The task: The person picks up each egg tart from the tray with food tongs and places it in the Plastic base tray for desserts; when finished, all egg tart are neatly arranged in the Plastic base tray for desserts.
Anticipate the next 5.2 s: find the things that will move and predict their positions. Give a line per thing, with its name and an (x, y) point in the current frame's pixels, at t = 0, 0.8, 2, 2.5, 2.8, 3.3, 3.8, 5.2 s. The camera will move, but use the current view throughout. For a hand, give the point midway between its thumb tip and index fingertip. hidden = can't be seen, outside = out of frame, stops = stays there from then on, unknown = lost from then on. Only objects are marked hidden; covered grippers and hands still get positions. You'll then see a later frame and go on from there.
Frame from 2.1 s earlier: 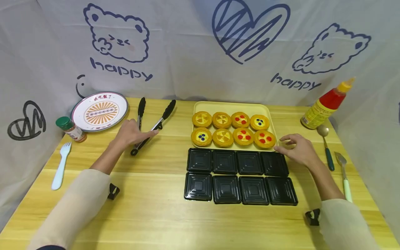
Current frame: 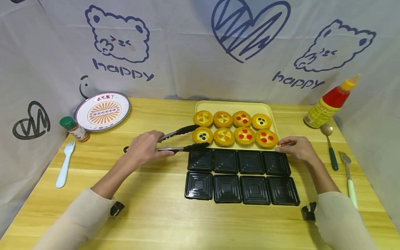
metal tongs with black tips: (170, 142) (159, 157) (183, 138) (190, 137) (188, 136) (186, 150) (187, 155) (214, 134)
egg tart with blueberries: (202, 136) (200, 151) (200, 157) stops
egg tart with yellow fruit: (224, 138) (224, 138) (224, 138) (224, 137) (223, 137) (228, 152) (226, 159) (227, 159)
left hand: (169, 144) (161, 157) (181, 139) (188, 139) (187, 139) (186, 150) (186, 155) (210, 138)

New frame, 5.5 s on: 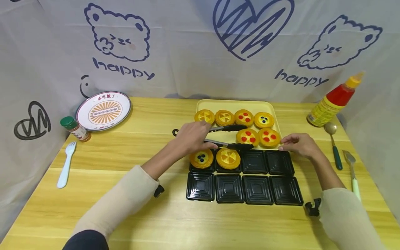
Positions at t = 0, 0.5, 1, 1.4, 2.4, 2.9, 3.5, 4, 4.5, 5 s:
metal tongs with black tips: (215, 136) (220, 151) (221, 150) (233, 134) (242, 134) (248, 146) (254, 154) (245, 153) (197, 130) (176, 121)
egg tart with red berries: (248, 138) (256, 158) stops
egg tart with red berries: (269, 138) (269, 138) (269, 138) (269, 138) (270, 138) (281, 151) (284, 161) stops
left hand: (211, 139) (216, 153) (218, 151) (228, 138) (236, 140) (241, 149) (246, 157) (239, 157) (195, 132) (173, 123)
right hand: (274, 144) (274, 144) (275, 144) (275, 144) (275, 144) (279, 134) (275, 137) stops

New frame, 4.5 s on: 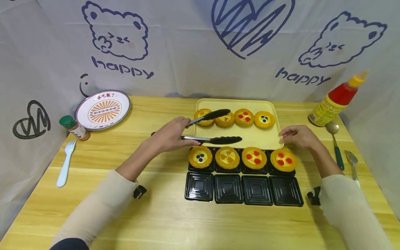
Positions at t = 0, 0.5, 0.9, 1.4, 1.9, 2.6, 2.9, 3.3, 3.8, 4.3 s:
metal tongs with black tips: (196, 130) (175, 120) (172, 121) (155, 143) (153, 179) (153, 172) (162, 143) (186, 122) (194, 121) (187, 130)
egg tart with yellow fruit: (204, 117) (204, 117) (203, 118) (198, 137) (200, 184) stops
egg tart with yellow fruit: (224, 119) (224, 119) (224, 119) (224, 119) (224, 119) (224, 119) (224, 119) (224, 119) (224, 118) (227, 127)
left hand: (194, 132) (173, 122) (170, 124) (157, 146) (156, 176) (155, 169) (164, 144) (184, 125) (191, 124) (186, 131)

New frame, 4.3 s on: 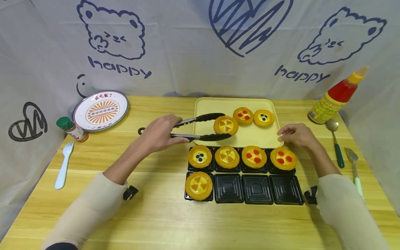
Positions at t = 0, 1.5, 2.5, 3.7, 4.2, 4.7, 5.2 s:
metal tongs with black tips: (186, 129) (187, 172) (215, 117) (211, 142) (221, 174) (220, 176) (221, 171)
egg tart with yellow fruit: (226, 126) (228, 186) stops
egg tart with red berries: (243, 116) (243, 116) (243, 116) (252, 146) (263, 185) (259, 187) (259, 189)
left hand: (185, 131) (184, 169) (211, 118) (207, 142) (216, 171) (215, 178) (217, 168)

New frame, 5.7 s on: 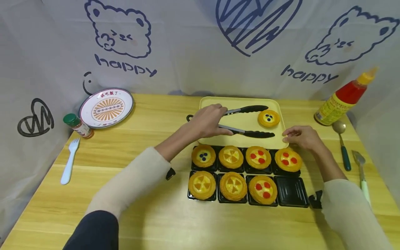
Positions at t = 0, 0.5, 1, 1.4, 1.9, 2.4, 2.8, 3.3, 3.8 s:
metal tongs with black tips: (232, 121) (241, 117) (241, 118) (232, 130) (243, 165) (257, 176) (254, 176) (238, 174) (176, 135)
egg tart with blueberries: (269, 119) (269, 119) (269, 119) (270, 131) (290, 179) (298, 190) (295, 192) stops
left hand: (227, 124) (234, 123) (233, 124) (227, 132) (237, 166) (249, 180) (250, 180) (230, 172) (174, 137)

